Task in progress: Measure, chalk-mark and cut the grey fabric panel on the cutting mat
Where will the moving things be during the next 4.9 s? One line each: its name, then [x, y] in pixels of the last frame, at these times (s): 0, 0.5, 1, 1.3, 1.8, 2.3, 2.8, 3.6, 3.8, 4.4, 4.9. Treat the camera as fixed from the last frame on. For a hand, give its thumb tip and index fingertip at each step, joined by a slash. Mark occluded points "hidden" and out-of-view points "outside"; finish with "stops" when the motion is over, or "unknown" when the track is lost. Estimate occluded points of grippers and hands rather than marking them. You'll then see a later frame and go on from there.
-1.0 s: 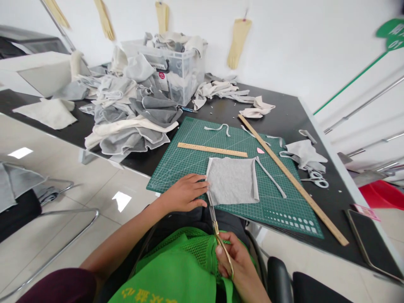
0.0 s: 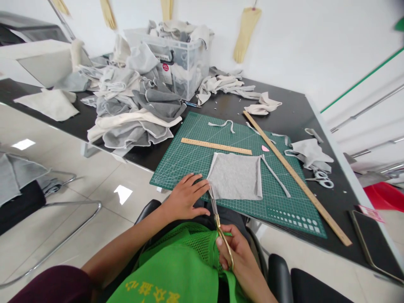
gold-handled scissors: [218, 222] [218, 224] [219, 225] [219, 223] [216, 220] [212, 219] stops
left hand: [210, 216]/[211, 187] [205, 215]/[212, 197] [203, 223]/[210, 199] [202, 225]/[210, 200] [202, 224]/[209, 198] [203, 210]/[208, 195] [202, 201]/[208, 196] stops
right hand: [218, 237]/[217, 235] [217, 237]/[217, 235] [222, 235]/[222, 235] [222, 231]/[221, 232] [217, 229]/[216, 230] [212, 228]/[213, 230] stops

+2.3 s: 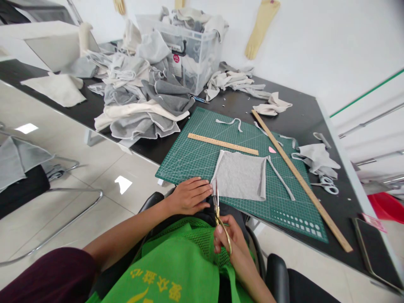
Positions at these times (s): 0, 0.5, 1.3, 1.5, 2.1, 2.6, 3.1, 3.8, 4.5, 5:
left hand: [208, 206]/[215, 192] [207, 197]/[214, 193] [209, 198]/[212, 193] [209, 199]/[212, 193] [210, 198]/[213, 194] [210, 197]/[212, 194] [210, 198]/[212, 195] [210, 198]/[213, 196] [213, 196]/[210, 194] [213, 186]/[222, 183]

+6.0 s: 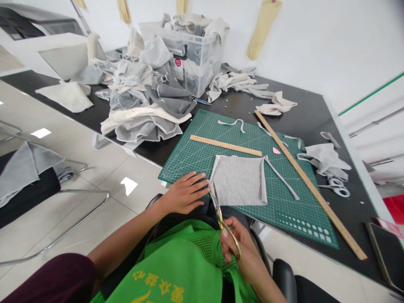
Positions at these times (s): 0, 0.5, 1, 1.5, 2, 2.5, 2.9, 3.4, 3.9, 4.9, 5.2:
gold-handled scissors: [220, 218] [216, 213] [242, 235] [285, 216] [272, 219] [245, 230] [240, 231] [244, 237] [231, 218] [226, 205] [226, 205]
grey fabric panel: [239, 180] [236, 179] [240, 178] [259, 179] [254, 179] [254, 178] [253, 178] stops
left hand: [203, 203]/[211, 191] [207, 191]/[207, 186] [217, 183]/[209, 183] [235, 184]/[240, 180] [227, 184]/[225, 182] [219, 184]/[225, 187] [215, 193]/[226, 189] [214, 198]/[225, 191] [213, 197]/[223, 190] unknown
right hand: [222, 227]/[223, 230] [217, 221]/[218, 224] [257, 250]/[246, 249] [307, 224]/[288, 225] [284, 233]/[274, 234] [250, 244]/[245, 243] [249, 249]/[243, 247] [251, 248]/[246, 249] [233, 228]/[231, 230] [226, 213]/[225, 216] [225, 213]/[224, 216]

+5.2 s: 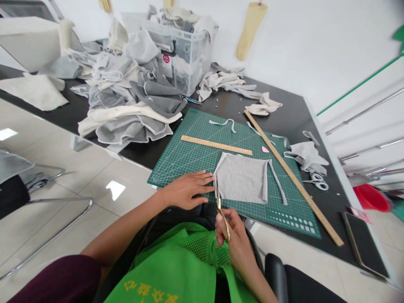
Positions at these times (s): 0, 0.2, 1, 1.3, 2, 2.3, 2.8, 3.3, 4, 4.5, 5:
left hand: [207, 201]/[217, 191] [207, 201]/[217, 191] [206, 201]/[216, 193] [206, 201]/[215, 193] [206, 203]/[216, 193] [206, 203]/[216, 194] [206, 206]/[216, 194] [206, 208]/[216, 195] stops
right hand: [218, 215]/[218, 218] [218, 215]/[218, 218] [218, 217]/[218, 219] [218, 218]/[217, 220] [217, 220]/[217, 221] [216, 221]/[217, 222] [217, 224]/[217, 224] [218, 226]/[217, 226] [218, 222]/[218, 220] stops

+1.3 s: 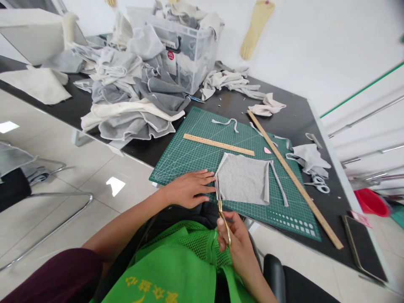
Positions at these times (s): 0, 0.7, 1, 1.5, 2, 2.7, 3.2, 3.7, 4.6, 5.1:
gold-handled scissors: [220, 208] [220, 209] [220, 209] [220, 212] [221, 213] [221, 210] [220, 207] [220, 207] [225, 223] [228, 223]
grey fabric panel: [243, 178] [243, 178] [243, 179] [243, 179] [243, 179] [244, 179] [243, 179] [244, 179] [248, 186] [243, 185]
left hand: [208, 201]/[217, 192] [207, 202]/[217, 193] [208, 202]/[218, 193] [208, 205]/[218, 194] [208, 207]/[218, 194] [209, 207]/[220, 194] [208, 207]/[220, 194] [207, 209]/[220, 194] [218, 200]/[227, 185] [210, 209]/[216, 187]
right hand: [220, 218]/[219, 219] [218, 220]/[218, 221] [218, 220]/[218, 221] [219, 223]/[218, 224] [219, 226]/[218, 225] [219, 221]/[219, 220] [220, 218]/[219, 218] [220, 219]/[218, 218] [227, 235]/[224, 234] [230, 237]/[227, 233]

